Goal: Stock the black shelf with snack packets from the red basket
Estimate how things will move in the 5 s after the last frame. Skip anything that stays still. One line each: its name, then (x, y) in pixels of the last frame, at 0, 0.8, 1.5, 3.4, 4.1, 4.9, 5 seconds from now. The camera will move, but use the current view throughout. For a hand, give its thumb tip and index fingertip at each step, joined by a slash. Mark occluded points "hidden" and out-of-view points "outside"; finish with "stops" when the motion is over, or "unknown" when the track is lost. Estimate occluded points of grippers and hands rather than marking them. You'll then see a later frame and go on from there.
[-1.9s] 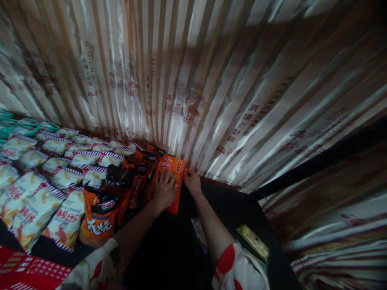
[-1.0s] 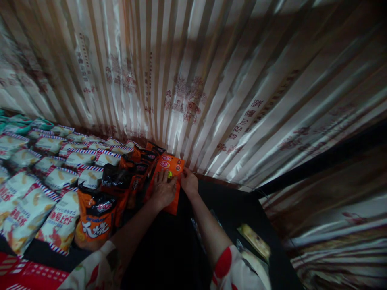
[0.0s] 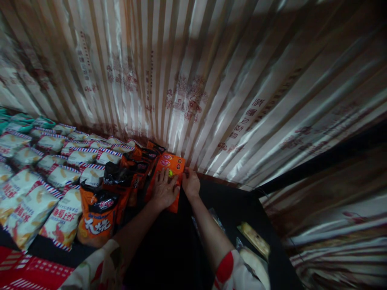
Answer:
left hand: (178, 187)/(177, 176) (177, 187)/(177, 176) (178, 187)/(177, 176) outside outside outside outside
right hand: (185, 174)/(185, 169) (182, 176)/(181, 174) (184, 177)/(183, 172) outside/(193, 289) outside outside outside

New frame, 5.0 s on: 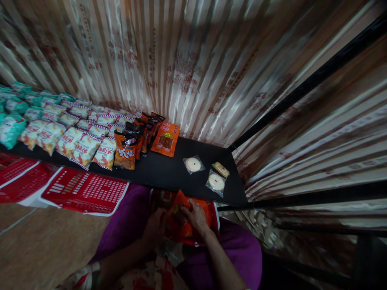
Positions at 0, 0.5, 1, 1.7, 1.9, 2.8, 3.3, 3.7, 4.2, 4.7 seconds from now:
orange spicy-strip snack packet: (178, 215) (175, 210) (173, 203) (175, 204) (172, 203) (164, 199) (164, 196) (164, 195) (164, 186) (161, 183)
left hand: (164, 215)/(168, 216) (159, 192)/(159, 192) (163, 194)/(161, 188) (163, 197)/(166, 192) (163, 197)/(168, 192) (166, 199)/(167, 187) (164, 190)/(170, 188) (162, 188)/(169, 186) (161, 177)/(165, 172) (157, 175)/(159, 168)
right hand: (183, 207)/(185, 205) (181, 201)/(182, 202) (181, 195)/(179, 195) (180, 196)/(182, 198) (177, 195)/(178, 199) (167, 196)/(167, 188) (173, 195)/(175, 188) (174, 191)/(176, 190) (176, 180)/(179, 183) (173, 174)/(173, 177)

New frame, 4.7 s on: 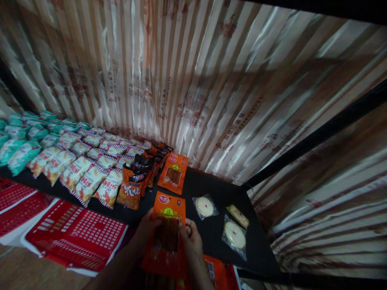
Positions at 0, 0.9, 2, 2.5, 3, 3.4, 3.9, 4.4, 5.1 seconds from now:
orange spicy-strip snack packet: (167, 234) (171, 202) (174, 184) (176, 181) (175, 179) stops
left hand: (163, 221)/(165, 211) (163, 195)/(161, 187) (170, 179)/(170, 176) (171, 176)/(171, 173) (171, 175)/(171, 172) (171, 175)/(169, 171) (178, 177)/(178, 172) (182, 177)/(181, 170) (181, 178)/(182, 170)
right hand: (182, 222)/(181, 224) (182, 206)/(179, 201) (183, 188)/(180, 184) (183, 183)/(181, 181) stops

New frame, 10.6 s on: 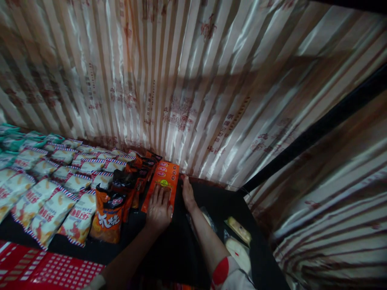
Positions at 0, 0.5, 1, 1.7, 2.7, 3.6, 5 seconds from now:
left hand: (169, 204)/(170, 191) (169, 204)/(168, 191) (169, 205)/(165, 195) (168, 204)/(165, 195) (167, 205)/(167, 195) outside outside

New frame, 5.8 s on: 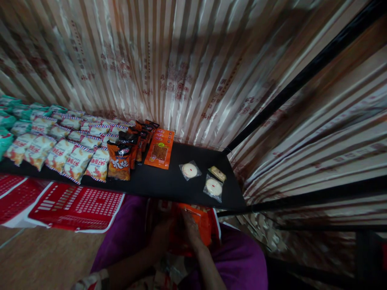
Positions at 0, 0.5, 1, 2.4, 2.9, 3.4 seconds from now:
orange spicy-strip snack packet: (188, 228) (182, 228) (179, 225) (175, 216) (177, 214) (169, 208)
left hand: (169, 230)/(178, 223) (168, 230)/(176, 223) (166, 212)/(173, 208) (165, 203)/(167, 196) (166, 205)/(169, 195) (162, 204)/(168, 199)
right hand: (182, 229)/(180, 210) (184, 222)/(185, 206) (183, 218)/(183, 222) (180, 206)/(177, 206) (177, 202)/(175, 198) (165, 200)/(164, 194)

